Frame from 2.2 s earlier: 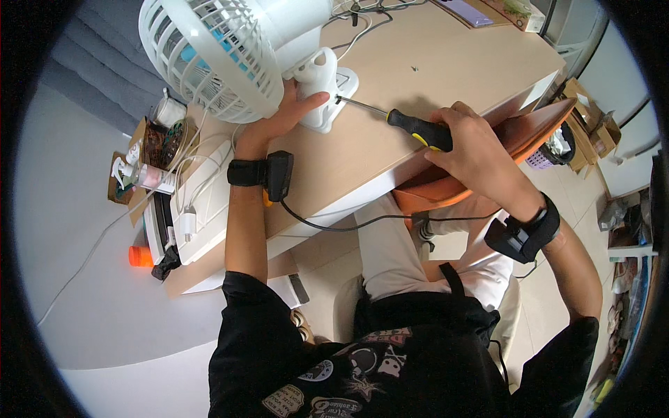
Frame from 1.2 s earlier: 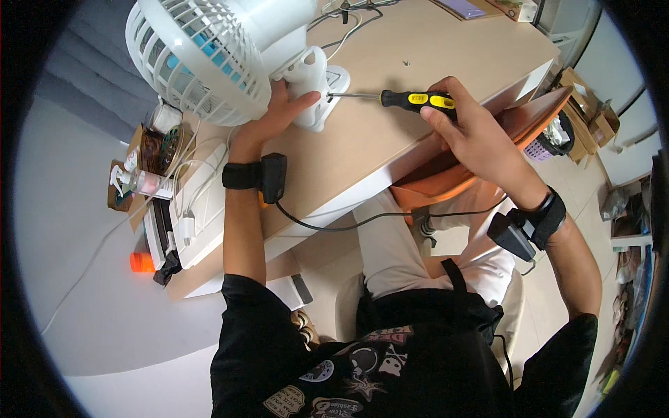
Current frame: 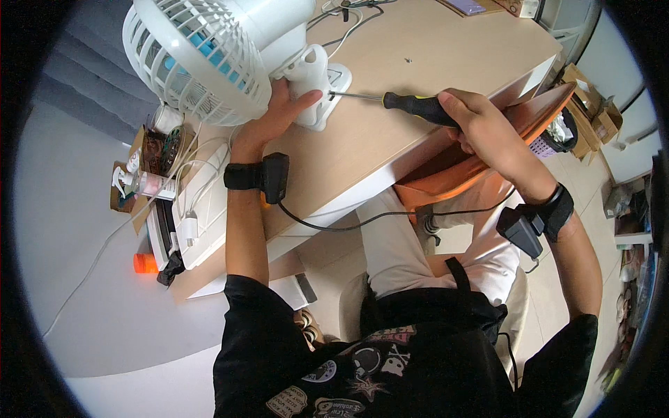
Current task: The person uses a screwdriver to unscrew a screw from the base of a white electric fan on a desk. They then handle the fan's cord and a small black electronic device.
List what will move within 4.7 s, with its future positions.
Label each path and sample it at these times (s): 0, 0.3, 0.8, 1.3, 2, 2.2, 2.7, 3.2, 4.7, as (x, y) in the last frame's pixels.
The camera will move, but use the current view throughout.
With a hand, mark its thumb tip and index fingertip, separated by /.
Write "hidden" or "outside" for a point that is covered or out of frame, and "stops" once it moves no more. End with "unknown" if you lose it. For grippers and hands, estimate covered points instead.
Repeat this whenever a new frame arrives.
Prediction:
black and yellow screwdriver: (400, 102) (400, 99) (397, 101) (398, 95) (395, 104) (395, 98) (395, 96) (397, 92) (395, 90)
right hand: (439, 95)/(444, 121) (430, 119)/(429, 98) (439, 95)/(437, 109) (432, 111)/(431, 90) (431, 120)/(433, 103) (430, 113)/(436, 95) (438, 78)/(438, 109) (430, 83)/(426, 94) (434, 75)/(426, 97)

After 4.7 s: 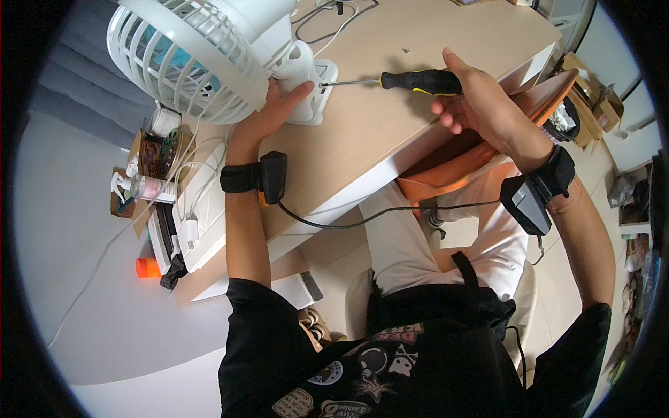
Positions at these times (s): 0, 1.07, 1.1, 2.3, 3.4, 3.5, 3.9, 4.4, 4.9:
black and yellow screwdriver: (395, 80) (394, 79) (396, 80) (397, 77) (403, 71) (403, 69) (405, 67) (403, 75) (399, 77)
left hand: (309, 84)/(291, 67) (305, 85)/(286, 68) (306, 85)/(287, 68) (309, 84)/(290, 71) (306, 89)/(282, 69) (308, 89)/(282, 68) (313, 98)/(286, 68) stops
right hand: (435, 64)/(428, 87) (441, 53)/(424, 71) (441, 54)/(425, 74) (430, 71)/(428, 71) (449, 59)/(436, 65) (449, 59)/(437, 64) (452, 59)/(438, 62) (448, 61)/(436, 67) (443, 63)/(432, 70)

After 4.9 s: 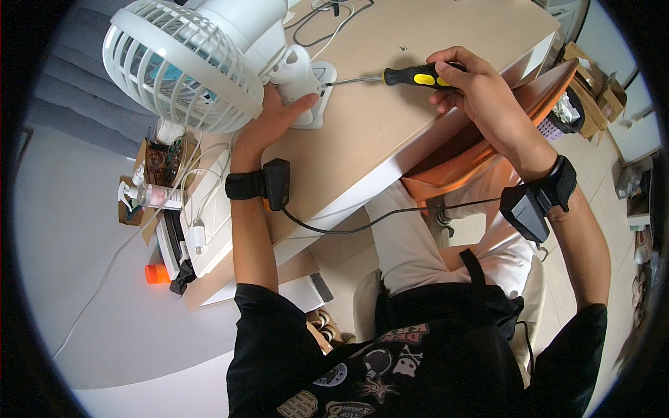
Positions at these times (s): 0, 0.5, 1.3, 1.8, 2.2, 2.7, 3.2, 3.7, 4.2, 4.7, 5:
white electric fan: (217, 56) (217, 56) (215, 57) (216, 57) (215, 58) (215, 58) (214, 58) (236, 62) (244, 66) (229, 78) (221, 85)
black and yellow screwdriver: (397, 76) (395, 78) (392, 81) (394, 84) (391, 82) (389, 81) (387, 78) (389, 65) (389, 69) (388, 79) (388, 80)
left hand: (311, 98)/(286, 73) (312, 96)/(286, 76) (314, 96)/(288, 79) (309, 97)/(286, 74) (311, 98)/(285, 74) (311, 96)/(286, 77) (312, 96)/(289, 77) (316, 103)/(291, 72) (320, 106)/(293, 72) (319, 111)/(281, 78) (314, 114)/(278, 77)
right hand: (440, 60)/(429, 67) (435, 63)/(426, 68) (427, 76)/(429, 72) (423, 72)/(427, 74) (426, 71)/(433, 74) (417, 71)/(428, 76) (414, 63)/(425, 68) (414, 39)/(423, 59) (421, 67)/(424, 67) (435, 85)/(416, 69) (422, 89)/(418, 90)

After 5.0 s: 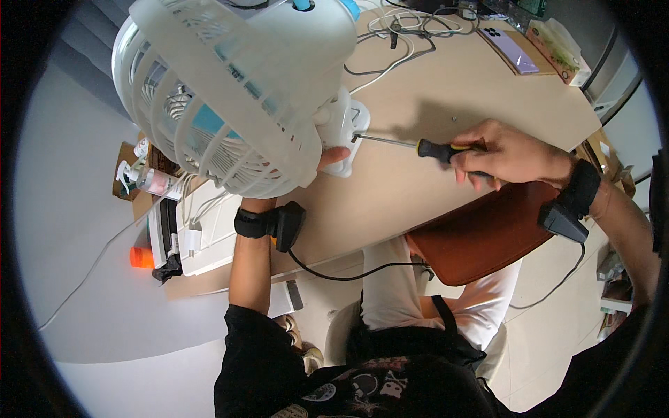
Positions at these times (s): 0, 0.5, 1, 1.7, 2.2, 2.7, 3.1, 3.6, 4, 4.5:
white electric fan: (253, 92) (253, 89) (243, 95) (242, 92) (241, 90) (238, 91) (239, 90) (237, 92) (240, 88) (241, 87)
black and yellow screwdriver: (429, 148) (430, 139) (426, 147) (418, 161) (424, 150) (420, 149) (423, 144) (424, 147) (391, 140) (392, 138)
left hand: (342, 155)/(316, 101) (338, 154)/(314, 103) (333, 156)/(312, 108) (338, 155)/(318, 107) (336, 154)/(315, 109) (334, 154)/(309, 108) (330, 151)/(308, 103) (320, 154)/(305, 102) (321, 157)/(304, 108) (325, 152)/(310, 110)
right hand: (459, 173)/(453, 167) (462, 144)/(457, 132) (461, 172)/(454, 146) (437, 186)/(450, 187) (467, 162)/(461, 149) (449, 180)/(453, 170) (462, 158)/(459, 142) (463, 170)/(455, 153) (458, 168)/(452, 145) (451, 162)/(448, 144)

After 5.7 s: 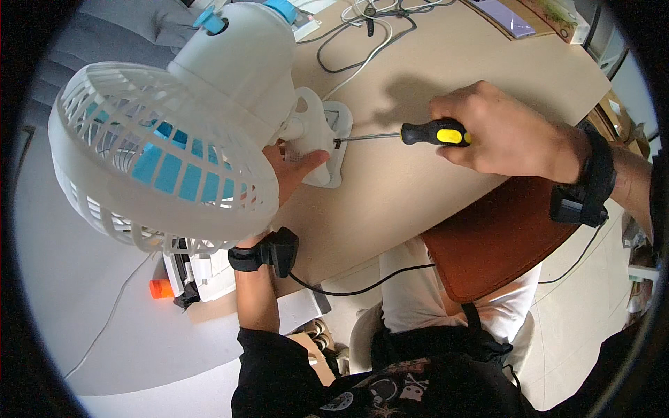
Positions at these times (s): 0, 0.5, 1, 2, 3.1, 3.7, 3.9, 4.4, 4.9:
white electric fan: (204, 127) (197, 134) (194, 137) (192, 141) (199, 132) (201, 135) (209, 126) (248, 92) (265, 85)
black and yellow screwdriver: (413, 134) (414, 148) (412, 146) (410, 150) (408, 159) (408, 165) (417, 161) (522, 165) (528, 136)
left hand: (324, 152)/(297, 133) (321, 153)/(300, 140) (322, 154)/(300, 141) (323, 152)/(299, 141) (314, 154)/(294, 139) (314, 156)/(287, 140) (322, 156)/(299, 140) (340, 166)/(342, 108) (363, 137)/(323, 109)
right hand: (451, 153)/(447, 125) (440, 162)/(435, 144) (433, 166)/(445, 161) (432, 171)/(432, 149) (425, 191)/(428, 169) (415, 186)/(432, 188) (424, 182)/(439, 189) (534, 199)/(530, 177) (538, 162)/(535, 147)

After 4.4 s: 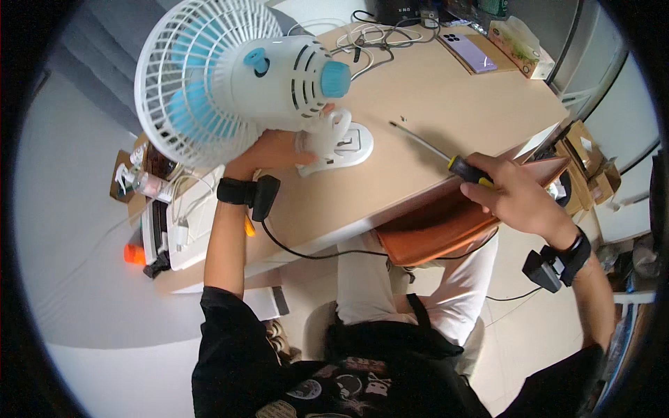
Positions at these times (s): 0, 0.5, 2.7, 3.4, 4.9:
white electric fan: (256, 89) (268, 89) (277, 91) stops
black and yellow screwdriver: (458, 165) (469, 147) (477, 143) (475, 145) (458, 165)
small silver screw: (403, 118) (403, 118) (403, 118) hidden (382, 127)
left hand: (315, 159)/(325, 114) (338, 141)/(310, 115) (329, 144)/(327, 122) (400, 121)/(395, 115) (379, 132)/(384, 123)
right hand: (466, 190)/(467, 177) (476, 166)/(476, 157) (484, 165)/(485, 154) (481, 168)/(484, 156) (472, 189)/(468, 165)

